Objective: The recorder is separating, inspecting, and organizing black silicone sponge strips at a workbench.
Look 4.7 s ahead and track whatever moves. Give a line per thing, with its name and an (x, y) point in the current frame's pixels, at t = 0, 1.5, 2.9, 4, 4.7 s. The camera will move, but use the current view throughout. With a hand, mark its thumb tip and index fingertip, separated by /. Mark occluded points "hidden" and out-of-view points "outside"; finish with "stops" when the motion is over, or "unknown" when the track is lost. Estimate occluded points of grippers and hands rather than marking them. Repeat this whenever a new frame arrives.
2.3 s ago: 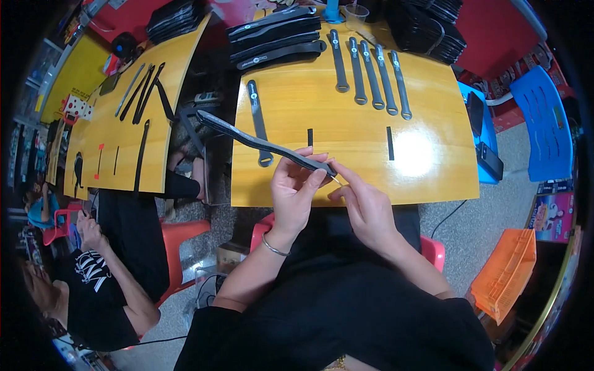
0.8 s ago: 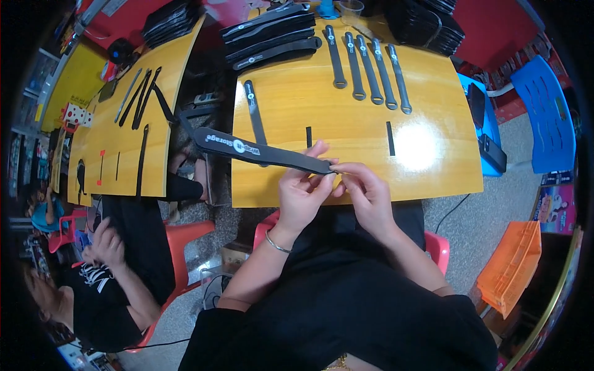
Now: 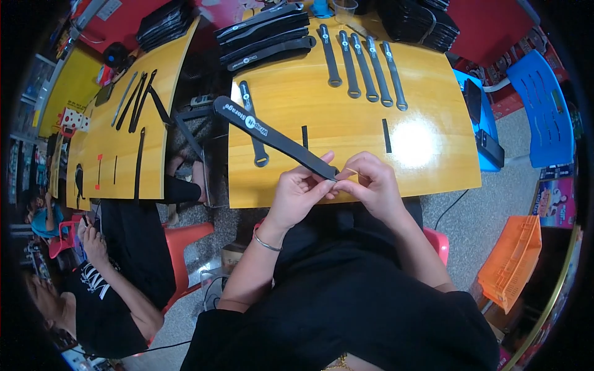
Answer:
bunch of black straps with white logo: (277, 140) (283, 142) (261, 157) (265, 153) (260, 156)
left hand: (333, 179)/(333, 153) (335, 180)/(338, 157) (328, 175)/(326, 148) (322, 166)/(324, 151) (325, 168)/(324, 151)
right hand: (341, 183)/(344, 174) (362, 180)/(349, 172) (348, 180)/(337, 168) (348, 175)/(339, 160) (350, 176)/(342, 163)

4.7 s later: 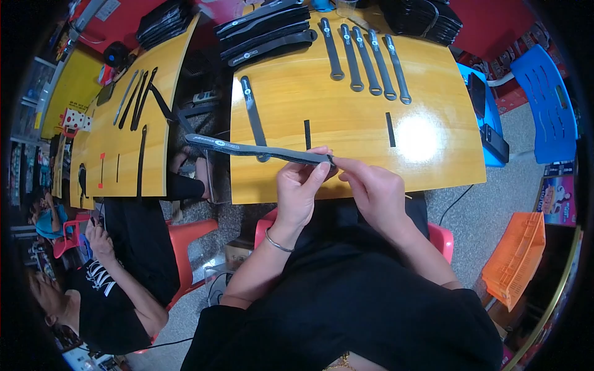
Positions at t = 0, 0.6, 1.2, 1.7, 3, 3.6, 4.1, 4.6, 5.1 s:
bunch of black straps with white logo: (262, 151) (264, 145) (284, 115) (288, 106) (306, 105) (338, 102) (348, 120) (307, 140) (383, 144)
single black strap with white logo: hidden hidden hidden hidden hidden hidden (357, 169) (378, 170) (400, 171)
left hand: (328, 163)/(326, 146) (324, 159)/(325, 148) (331, 166)/(325, 158) (326, 163)/(323, 158) (329, 166)/(327, 162) (339, 178)/(334, 175) (332, 191)/(323, 189) (345, 188)/(354, 163) (365, 201)/(371, 207)
right hand: (354, 171)/(345, 158) (347, 170)/(338, 158) (341, 168)/(337, 160) (340, 165)/(334, 157) (347, 169)/(337, 161) (348, 174)/(350, 173) (382, 157)/(391, 152) (360, 205)/(358, 192) (420, 156)/(413, 151)

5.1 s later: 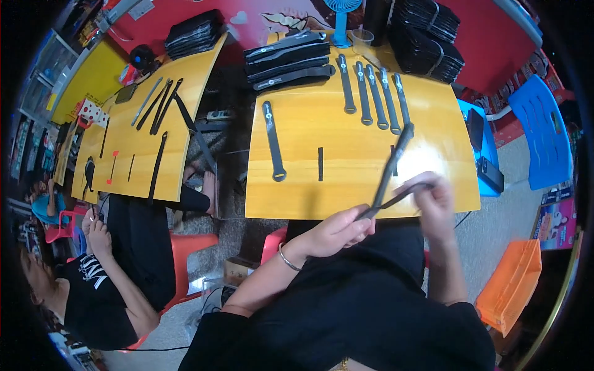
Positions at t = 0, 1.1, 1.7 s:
bunch of black straps with white logo: (388, 172) (269, 146) (239, 152)
single black strap with white logo: (401, 195) (355, 77) (316, 112)
left hand: (370, 220)/(374, 226) (266, 162)/(287, 170) (249, 169)/(273, 165)
right hand: (419, 182)/(413, 177) (374, 67)/(374, 60) (307, 143)/(313, 136)

